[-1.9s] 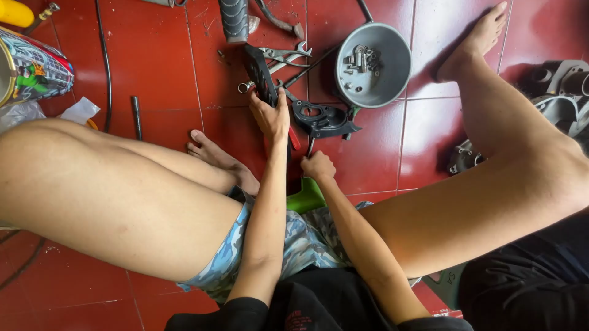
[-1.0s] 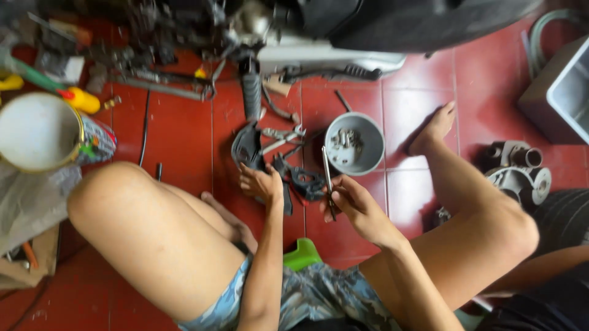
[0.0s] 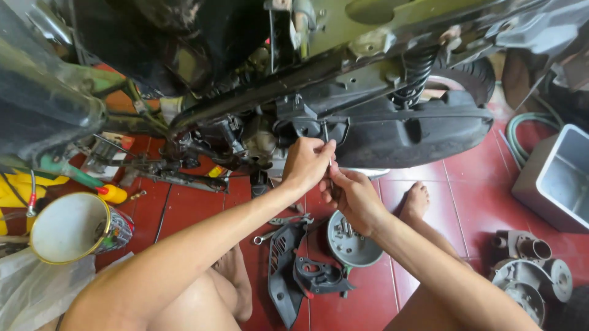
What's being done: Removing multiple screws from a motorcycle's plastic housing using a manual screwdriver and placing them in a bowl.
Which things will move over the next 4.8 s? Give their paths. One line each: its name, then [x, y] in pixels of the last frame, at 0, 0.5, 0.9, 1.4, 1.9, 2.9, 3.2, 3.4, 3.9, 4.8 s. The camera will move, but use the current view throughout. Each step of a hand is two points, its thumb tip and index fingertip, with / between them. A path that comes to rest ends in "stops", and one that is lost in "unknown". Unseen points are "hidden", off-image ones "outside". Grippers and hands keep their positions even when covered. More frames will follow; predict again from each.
left hand: [340, 143]/[336, 165] [331, 141]/[332, 158] [334, 138]/[335, 156] [334, 135]/[341, 154] [333, 136]/[341, 155] [330, 135]/[337, 154] [328, 134]/[338, 153] [329, 133]/[339, 153] [327, 131]/[339, 149] [337, 136]/[342, 149]

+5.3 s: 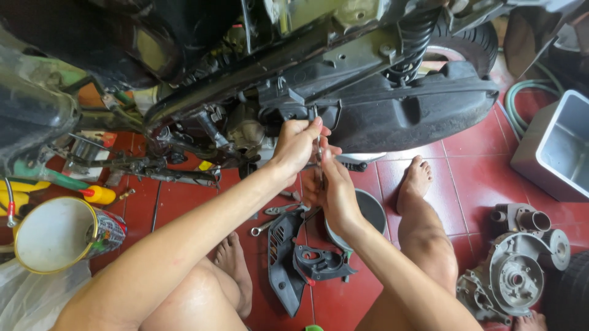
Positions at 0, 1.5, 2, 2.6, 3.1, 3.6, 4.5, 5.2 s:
left hand: [318, 117]/[332, 133] [319, 121]/[332, 136] [319, 123]/[332, 136] [325, 131]/[325, 141] [316, 124]/[328, 136] [323, 121]/[331, 136] [323, 123]/[330, 136] [326, 128]/[323, 139]
right hand: [325, 147]/[303, 167] [309, 165]/[320, 166] [326, 152]/[311, 169] [321, 151]/[306, 167] [317, 154]/[309, 163] [327, 163]/[308, 167] [318, 158]/[303, 160] [310, 160]/[306, 170]

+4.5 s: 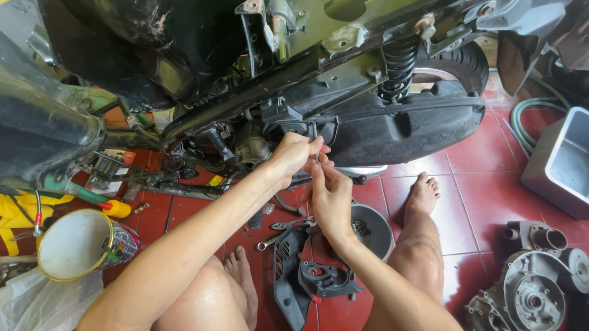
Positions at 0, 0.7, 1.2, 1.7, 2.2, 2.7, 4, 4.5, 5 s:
right hand: [315, 167]/[302, 170] [308, 170]/[305, 179] [323, 168]/[304, 174] [314, 175]/[320, 195] [322, 179]/[304, 185] [313, 176]/[302, 180] [310, 181]/[305, 186] [306, 177]/[308, 187] [320, 180]/[302, 181]

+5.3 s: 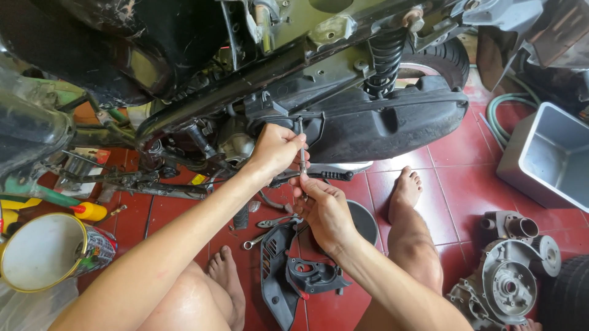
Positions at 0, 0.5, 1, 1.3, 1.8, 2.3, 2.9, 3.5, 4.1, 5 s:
left hand: [305, 136]/[309, 146] [310, 140]/[302, 147] [309, 139]/[305, 156] [300, 138]/[309, 152] [313, 144]/[298, 155] [308, 140]/[303, 158] [311, 140]/[303, 156] [299, 139]/[307, 154] [312, 145]/[298, 158] [301, 138]/[300, 153]
right hand: [302, 175]/[291, 182] [292, 173]/[293, 186] [307, 183]/[297, 185] [299, 182]/[296, 187] [297, 183]/[299, 188] [303, 188]/[292, 188] [298, 183]/[301, 188] [300, 185]/[289, 187] [292, 184]/[301, 192] [299, 187]/[302, 184]

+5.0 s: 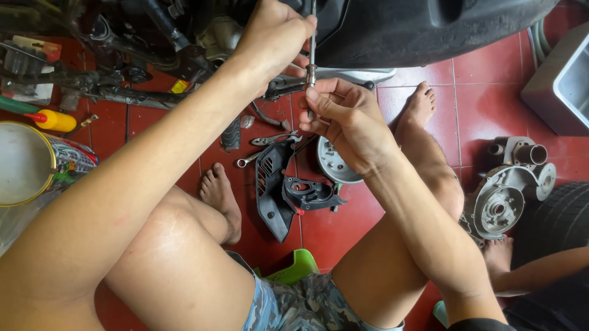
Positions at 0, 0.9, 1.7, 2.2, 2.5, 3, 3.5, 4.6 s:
metal screwdriver: [312, 61] [310, 64] [312, 61] [315, 56] [315, 56] [317, 64] [307, 102] [321, 72]
left hand: [314, 18]/[312, 43] [312, 16]/[325, 39] [311, 16]/[322, 42] [316, 1]/[316, 24] outside/[311, 5] outside/[305, 10] outside [327, 0]/outside
right hand: [309, 95]/[313, 91] [313, 94]/[306, 85] [314, 91]/[308, 81] [312, 86]/[319, 75] [309, 86]/[318, 78] [310, 86]/[322, 77] [303, 91]/[316, 79] [315, 93]/[328, 87]

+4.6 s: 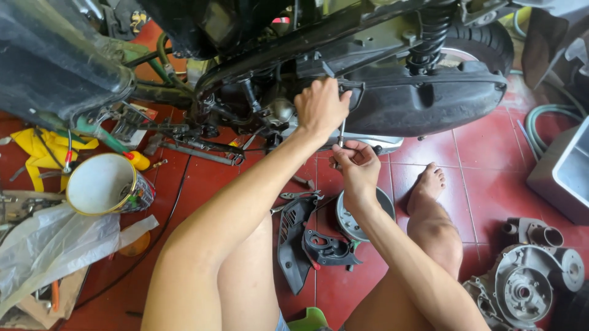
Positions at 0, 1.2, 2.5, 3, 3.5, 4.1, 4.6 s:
metal screwdriver: [341, 134] [350, 129] [279, 153] [128, 164] [129, 162] [222, 186] [289, 198]
gold-rimmed paint can: [109, 185] [109, 185] [109, 185] [109, 185] [98, 180] [178, 207] [247, 214]
left hand: [347, 95]/[334, 93] [340, 96]/[342, 89] [279, 126]/[280, 138] [110, 167]/[116, 177] [107, 188]/[104, 187] [120, 155]/[118, 166] [168, 174]/[163, 178]
right hand: [336, 147]/[346, 144] [345, 149]/[353, 147] [263, 176]/[263, 160] [129, 185]/[128, 181] [119, 185]/[128, 181] [209, 204]/[219, 201] [276, 215]/[284, 213]

